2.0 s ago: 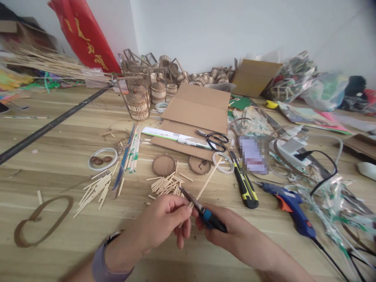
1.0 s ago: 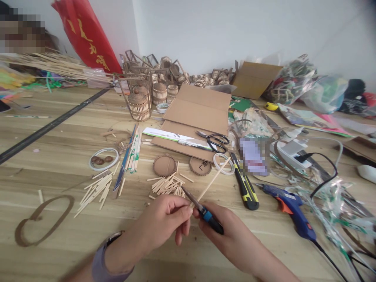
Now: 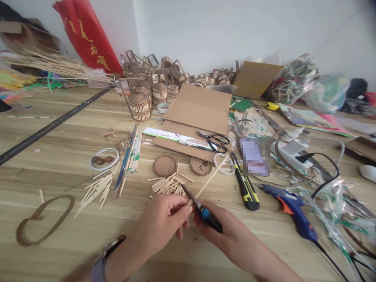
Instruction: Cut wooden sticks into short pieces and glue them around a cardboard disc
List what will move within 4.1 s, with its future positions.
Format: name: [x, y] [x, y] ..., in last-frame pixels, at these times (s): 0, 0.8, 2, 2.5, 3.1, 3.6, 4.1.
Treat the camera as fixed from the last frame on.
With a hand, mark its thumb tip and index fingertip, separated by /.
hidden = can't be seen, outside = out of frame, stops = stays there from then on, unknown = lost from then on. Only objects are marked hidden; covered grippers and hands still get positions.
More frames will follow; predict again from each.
pliers with blue and black handles: [204, 213] [206, 214] [206, 216] [208, 207] [209, 203] [204, 205] [208, 202]
long thin wooden stick: [210, 180] [212, 184] [213, 181] [210, 166] [218, 194] stops
left hand: [192, 208]/[190, 224] [193, 209]/[188, 227] [193, 208]/[185, 229] [185, 194]/[181, 213] [185, 207]/[188, 218] [181, 212]/[186, 221] [184, 208]/[186, 219]
right hand: [203, 227]/[195, 225] [207, 231]/[196, 223] [206, 227]/[199, 226] [203, 214]/[201, 215] [204, 203]/[201, 202] [201, 206]/[202, 208] [202, 203]/[205, 208]

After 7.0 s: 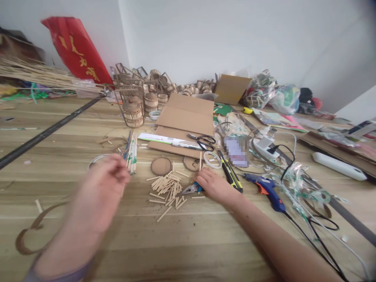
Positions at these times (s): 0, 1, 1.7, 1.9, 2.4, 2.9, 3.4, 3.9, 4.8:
pliers with blue and black handles: [198, 188] [188, 207] [199, 194] [198, 193] [197, 190] [196, 190] [196, 189] [203, 195] [199, 202]
long thin wooden stick: [200, 163] [194, 172] [179, 171] [177, 168] [176, 169] [172, 171] [175, 174] [177, 175] [189, 187]
short wooden stick piece: hidden hidden hidden hidden hidden [180, 200] [179, 202] [177, 195] [181, 209]
left hand: [135, 161]/[137, 164] [190, 193]/[190, 199] [190, 185]/[186, 197] [190, 186]/[188, 196] [190, 187]/[188, 196] [184, 181]/[187, 190] [184, 182]/[186, 192] [185, 184]/[184, 191] [191, 200]/[190, 212]
right hand: [198, 181]/[195, 185] [197, 197]/[176, 191] [186, 198]/[186, 187] [185, 196]/[187, 186] [183, 194]/[184, 182] [182, 198]/[184, 182] [182, 199]/[185, 182] [197, 202]/[193, 202] [200, 214]/[193, 215]

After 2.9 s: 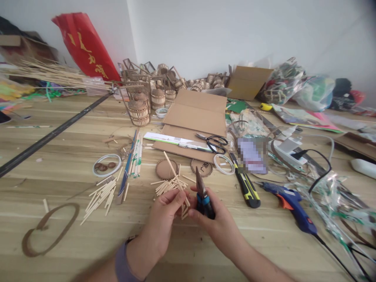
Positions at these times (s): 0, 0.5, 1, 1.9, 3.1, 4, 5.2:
pliers with blue and black handles: [204, 201] [204, 200] [212, 208] [207, 215] [207, 218] [207, 214] [206, 213]
long thin wooden stick: [177, 179] [181, 182] [183, 182] [196, 198] [196, 203] [198, 196] [198, 195]
short wooden stick piece: [185, 213] [184, 216] [182, 207] [186, 224] [186, 225] [190, 211] [191, 208]
left hand: [191, 192]/[194, 200] [190, 193]/[193, 203] [192, 196]/[190, 201] [199, 215]/[197, 228] [200, 217]/[193, 236] [198, 210]/[195, 225] [196, 207]/[189, 226]
right hand: [188, 209]/[191, 190] [187, 211]/[191, 190] [205, 216]/[201, 214] [208, 231]/[200, 230] [210, 231]/[192, 231] [205, 228]/[198, 227] [205, 221]/[197, 223]

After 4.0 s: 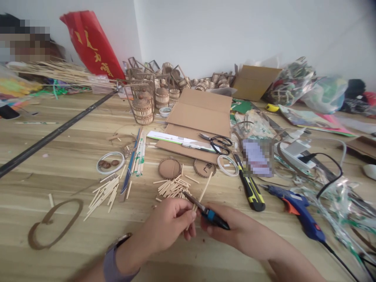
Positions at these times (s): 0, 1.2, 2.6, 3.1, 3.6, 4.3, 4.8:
pliers with blue and black handles: [210, 215] [209, 215] [206, 211] [204, 210] [211, 209] [226, 206] [213, 217]
long thin wooden stick: [201, 197] [202, 196] [208, 204] [207, 205] [208, 203] [213, 208] [202, 215]
left hand: [201, 212]/[198, 226] [199, 209]/[192, 227] [187, 214]/[189, 222] [182, 216]/[187, 221] [194, 213]/[194, 226] [193, 192]/[192, 208] [208, 212]/[200, 224]
right hand: [208, 230]/[200, 229] [208, 223]/[200, 224] [204, 213]/[201, 212] [204, 215]/[199, 211] [204, 210]/[205, 215] [207, 207]/[209, 210] [204, 217]/[201, 215]

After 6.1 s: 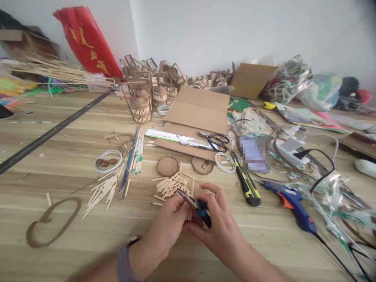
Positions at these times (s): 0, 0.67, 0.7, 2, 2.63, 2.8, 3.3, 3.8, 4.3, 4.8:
pliers with blue and black handles: [200, 211] [210, 206] [211, 205] [209, 214] [209, 214] [209, 213] [209, 215] stops
long thin wooden stick: [192, 196] [186, 193] [186, 192] [198, 202] [198, 202] stops
short wooden stick piece: hidden [182, 207] [182, 207] [191, 207] [192, 206] [192, 206] hidden hidden hidden hidden
left hand: [201, 198]/[199, 209] [193, 191]/[192, 203] [192, 191]/[191, 203] [205, 207]/[200, 223] [205, 207]/[200, 222] [205, 207]/[199, 222] [202, 208]/[198, 225] [202, 211]/[196, 226] [203, 209]/[196, 226] [203, 205]/[200, 223]
right hand: [190, 220]/[194, 201] [201, 215]/[198, 208] [204, 213]/[199, 210] [204, 224]/[198, 232] [201, 231]/[198, 227] [198, 234]/[197, 231] [209, 231]/[206, 231] [201, 224]/[196, 229] [206, 228]/[202, 239] [205, 226]/[202, 232]

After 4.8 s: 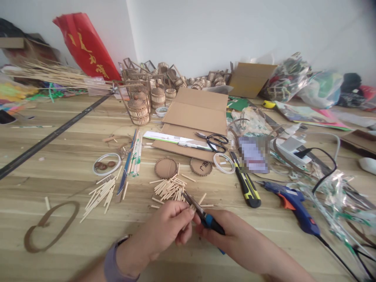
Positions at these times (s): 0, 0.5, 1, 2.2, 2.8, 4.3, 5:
pliers with blue and black handles: [207, 220] [208, 219] [205, 216] [216, 193] stops
long thin wooden stick: [199, 204] [199, 205] [196, 202] [179, 184] [180, 185] [187, 203] [201, 206]
left hand: [199, 208]/[197, 225] [200, 206]/[198, 224] [198, 203]/[196, 220] [182, 190]/[183, 202] [182, 190]/[183, 202] [171, 208]/[180, 210] [171, 211]/[180, 213]
right hand: [202, 229]/[200, 235] [205, 229]/[203, 232] [201, 228]/[201, 233] [256, 141]/[259, 136] [251, 141]/[253, 136] [194, 198]/[195, 208] [200, 187]/[203, 198]

